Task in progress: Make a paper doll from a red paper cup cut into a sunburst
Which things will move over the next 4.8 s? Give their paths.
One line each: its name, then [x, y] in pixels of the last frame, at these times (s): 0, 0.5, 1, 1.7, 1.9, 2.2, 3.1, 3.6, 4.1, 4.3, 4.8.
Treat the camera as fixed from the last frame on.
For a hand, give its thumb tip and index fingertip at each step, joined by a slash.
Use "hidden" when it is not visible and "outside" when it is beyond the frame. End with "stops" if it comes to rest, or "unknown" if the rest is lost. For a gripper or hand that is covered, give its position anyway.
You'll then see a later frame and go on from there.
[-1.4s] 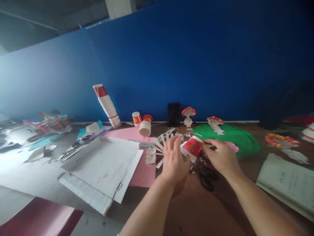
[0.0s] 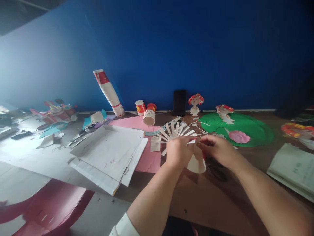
red paper cup wall with white inside: [196, 157] [199, 155] [196, 152] [199, 153] [198, 154] [197, 153] [195, 148] [191, 146] [200, 151] [199, 152] [191, 147]
left hand: [195, 143]/[196, 138] [195, 142]/[199, 139] [190, 137]/[188, 138] [193, 145]/[198, 140] [193, 141]/[193, 140] [193, 140]/[190, 139] [192, 137]/[184, 138] [187, 135]/[183, 137] [195, 146]/[199, 139] [193, 143]/[196, 139] [189, 134]/[186, 137]
right hand: [196, 143]/[196, 145] [199, 139]/[197, 142] [197, 140]/[198, 144] [202, 142]/[196, 144] [198, 141]/[198, 148] [198, 142]/[197, 147] [198, 142]/[195, 142] [197, 140]/[195, 139] [202, 143]/[197, 145] [201, 142]/[198, 148] [199, 139]/[195, 142]

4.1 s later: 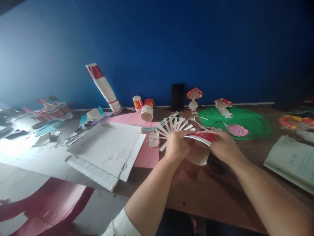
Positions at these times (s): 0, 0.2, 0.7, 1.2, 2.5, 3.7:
red paper cup wall with white inside: [199, 146] [198, 147] [190, 141] [184, 136] [191, 136] [190, 129]
left hand: [193, 140]/[198, 133] [192, 137]/[194, 133] [187, 128]/[185, 131] [180, 124]/[178, 127] [184, 128]/[183, 129] [184, 132]/[182, 127]
right hand: [201, 137]/[196, 139] [199, 136]/[197, 142] [198, 134]/[194, 137] [201, 132]/[196, 133] [202, 127]/[199, 127] [213, 121]/[210, 124]

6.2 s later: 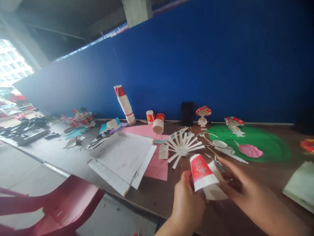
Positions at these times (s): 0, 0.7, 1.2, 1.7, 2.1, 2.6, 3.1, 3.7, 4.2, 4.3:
red paper cup wall with white inside: [205, 177] [194, 185] [189, 182] [190, 182] [193, 184] [194, 184] [191, 181] stops
white paper doll body cutout: [226, 150] [226, 150] [226, 150] [226, 150] [226, 151] [225, 161] [209, 184] [212, 184] stops
left hand: [201, 190]/[198, 177] [183, 183]/[182, 165] [199, 200]/[195, 185] [208, 201]/[205, 189] [210, 201]/[209, 190] [211, 201]/[210, 190] [204, 198]/[205, 190] [209, 199]/[209, 188] [207, 200]/[209, 190] [207, 199]/[210, 190]
right hand: [218, 176]/[215, 159] [224, 195]/[200, 185] [234, 208]/[205, 190] [229, 198]/[211, 192] [230, 154]/[229, 152] [234, 173]/[229, 168] [230, 203]/[216, 195] [227, 206]/[217, 197] [230, 207]/[220, 197] [234, 209]/[223, 197]

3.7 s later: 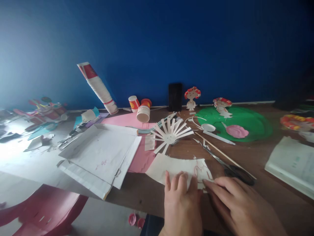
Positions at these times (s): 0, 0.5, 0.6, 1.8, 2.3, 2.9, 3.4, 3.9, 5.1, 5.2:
left hand: [197, 187]/[197, 175] [196, 187]/[198, 177] [196, 187]/[199, 177] [195, 188]/[199, 178] [197, 188]/[199, 178] [197, 190]/[199, 179] [199, 192]/[198, 179] [198, 192]/[198, 178] [200, 195]/[200, 181] [200, 196]/[200, 181]
right hand: [216, 192]/[205, 183] [219, 193]/[208, 183] [222, 194]/[211, 183] [213, 191]/[214, 197] [213, 187]/[225, 211] [206, 185]/[213, 204] [205, 184]/[214, 205] [202, 188]/[213, 206] [207, 185]/[221, 206] [208, 186]/[222, 207]

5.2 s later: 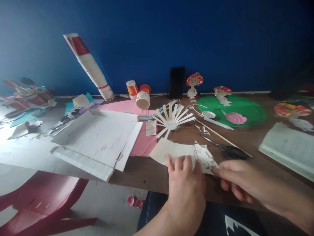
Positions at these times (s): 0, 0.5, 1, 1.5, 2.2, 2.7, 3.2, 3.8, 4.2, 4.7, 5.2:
red paper cup wall with white inside: [184, 154] [183, 152] [182, 153] [182, 153] [189, 158] [188, 157] [189, 156] [186, 153] [184, 154] [190, 158] [180, 142]
white paper doll body cutout: [204, 157] [202, 154] [202, 154] [203, 154] [205, 157] [205, 155] [205, 158] [200, 153] [199, 156] [199, 157] [191, 141]
left hand: [201, 174]/[201, 162] [199, 174]/[197, 176] [195, 174]/[199, 175] [194, 172]/[199, 175] [200, 192]/[202, 175] [190, 189]/[195, 174] [191, 183]/[189, 185] [197, 173]/[194, 175] [190, 174]/[187, 176] [192, 161]/[187, 160] [186, 147]/[183, 141]
right hand: [208, 166]/[220, 182] [213, 170]/[211, 175] [212, 164]/[212, 172] [216, 169]/[212, 176] [235, 189]/[210, 180] [242, 197]/[214, 180] [225, 182]/[217, 184] [207, 171]/[205, 177] [216, 175]/[204, 173] [225, 178]/[206, 176] [216, 156]/[201, 156]

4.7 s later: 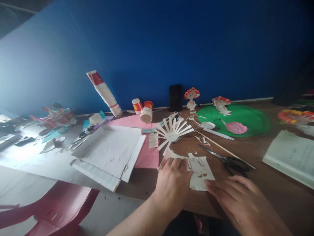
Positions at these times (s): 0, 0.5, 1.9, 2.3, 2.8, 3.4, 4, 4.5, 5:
red paper cup wall with white inside: [188, 169] [180, 153] [179, 133] stops
white paper doll body cutout: [197, 168] [190, 152] [191, 133] [191, 134] stops
paper cup cut into a sunburst: [172, 134] [172, 134] [170, 117] stops
left hand: [190, 173]/[186, 171] [186, 158]/[183, 153] [183, 137]/[185, 138] [185, 138]/[186, 139] [184, 141]/[184, 141] stops
right hand: [222, 190]/[204, 188] [214, 167]/[200, 168] [202, 143]/[194, 145] [202, 144]/[196, 147] [197, 148]/[193, 151] [199, 145]/[194, 148] [203, 145]/[195, 145] stops

